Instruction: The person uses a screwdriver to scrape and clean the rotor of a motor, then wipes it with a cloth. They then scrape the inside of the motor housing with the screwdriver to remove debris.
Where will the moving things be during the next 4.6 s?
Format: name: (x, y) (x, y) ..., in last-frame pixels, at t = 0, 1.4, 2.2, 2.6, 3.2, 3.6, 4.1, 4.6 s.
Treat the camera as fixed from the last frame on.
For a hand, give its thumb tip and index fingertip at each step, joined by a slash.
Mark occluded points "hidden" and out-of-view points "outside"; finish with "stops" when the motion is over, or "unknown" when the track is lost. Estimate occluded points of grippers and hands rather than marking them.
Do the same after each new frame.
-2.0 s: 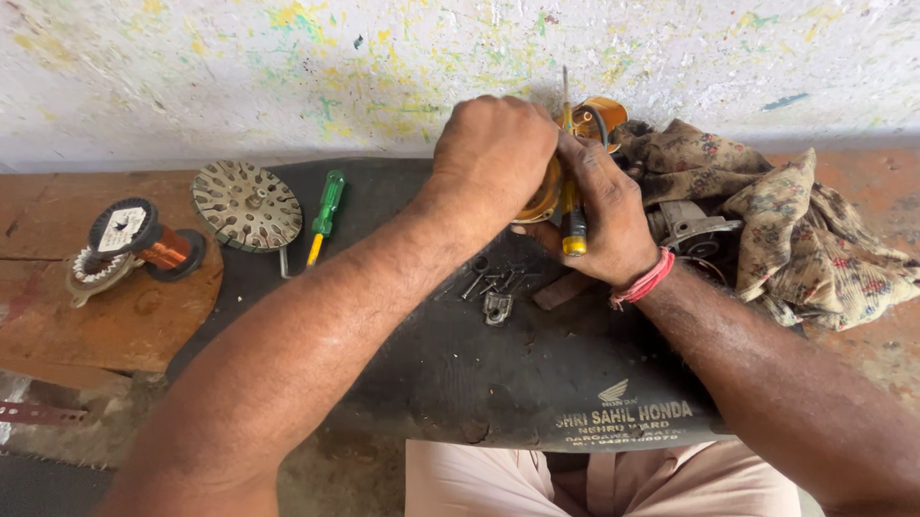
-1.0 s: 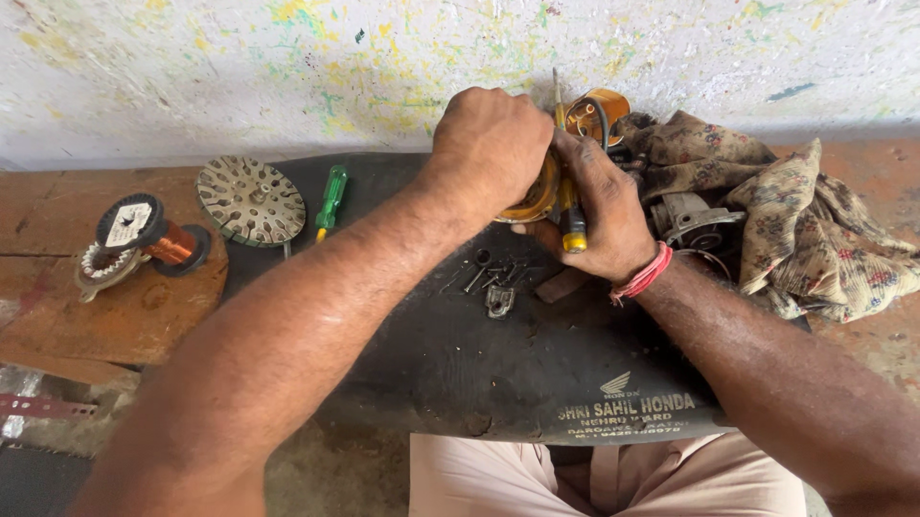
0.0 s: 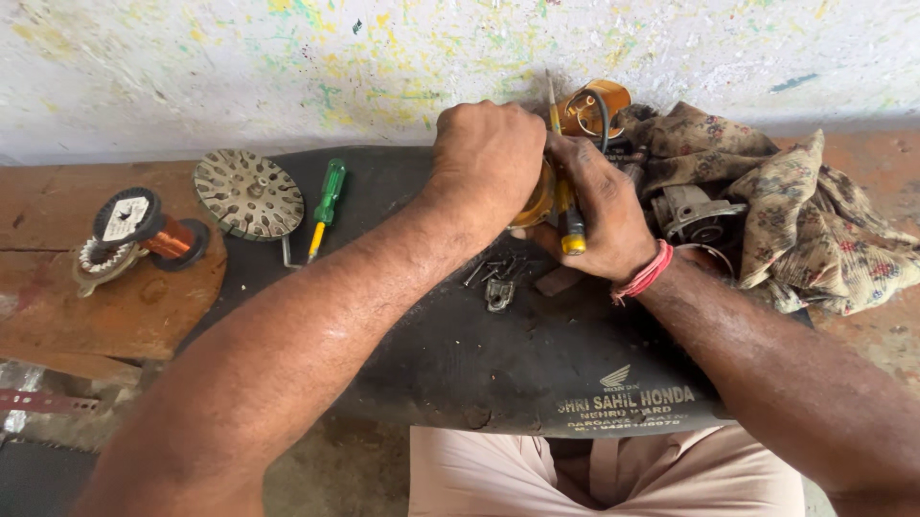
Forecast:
orange motor housing: (538, 195) (516, 146) (503, 143) (508, 149) (514, 154) (511, 162) stops
yellow-handled screwdriver: (563, 180) (568, 167) (568, 172) (595, 202) (711, 79) (638, 219) (595, 222) (583, 216)
left hand: (508, 160)/(495, 158) (527, 202)/(498, 104) (521, 185)/(492, 109) (528, 192)/(502, 112) (528, 193)/(503, 121) (531, 200)/(500, 126) (539, 202)/(509, 129) (536, 193)/(510, 123)
right hand: (515, 233)/(538, 136) (516, 201)/(556, 93) (541, 187)/(547, 182) (541, 223)/(550, 208) (719, 66)/(699, 75) (547, 189)/(556, 176) (526, 178)/(538, 174) (519, 164)/(530, 164)

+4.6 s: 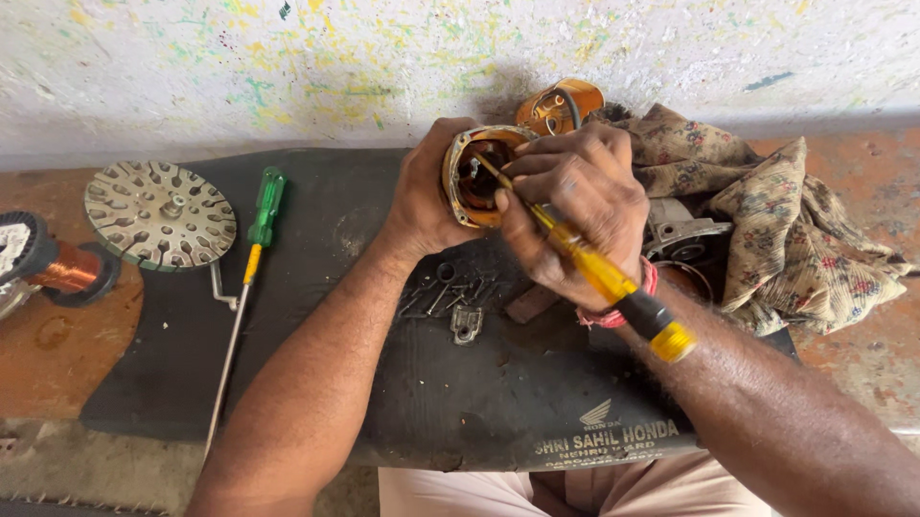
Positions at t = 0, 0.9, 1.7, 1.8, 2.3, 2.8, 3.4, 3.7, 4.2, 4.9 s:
yellow-handled screwdriver: (578, 253) (553, 251) (574, 250) (570, 250) (588, 240) (597, 235) (600, 258) (590, 251) (603, 243) (597, 242)
right hand: (500, 189)/(515, 192) (490, 197)/(500, 193) (494, 207)/(506, 198) (492, 208)/(503, 198) (492, 201)/(507, 199) (501, 200)/(516, 201) (501, 222)/(515, 217) (496, 219)/(512, 211) (509, 205)/(521, 212) (503, 211)/(515, 211)

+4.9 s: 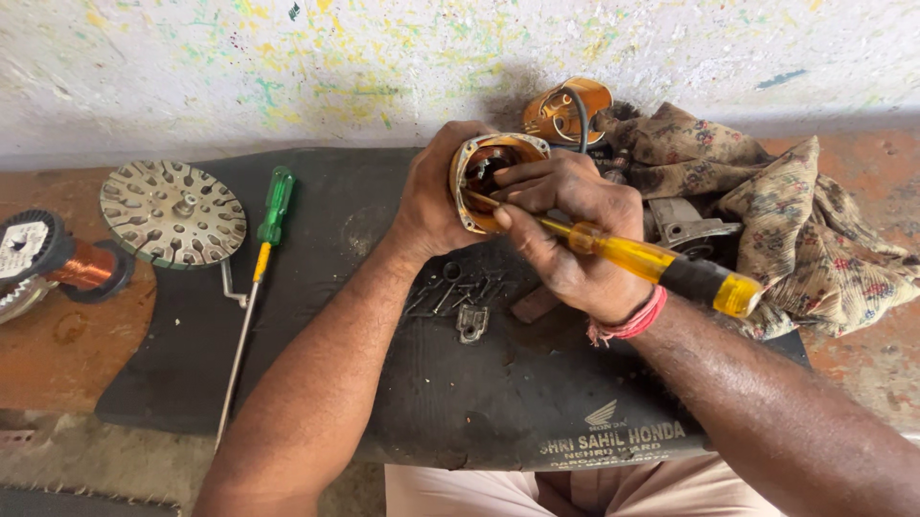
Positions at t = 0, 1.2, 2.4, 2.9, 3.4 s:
orange motor housing: (493, 181) (498, 180) (500, 189) (518, 183) (508, 179)
yellow-handled screwdriver: (604, 246) (768, 247) (616, 243) (663, 208) (758, 141)
left hand: (523, 216)/(492, 137) (524, 214)/(493, 136) (528, 219)/(499, 138) (539, 217)/(500, 130) (548, 207)/(505, 122)
right hand: (509, 213)/(520, 214) (655, 156)/(667, 172) (526, 202)/(539, 208) (576, 160)/(578, 144) (676, 132)/(668, 123)

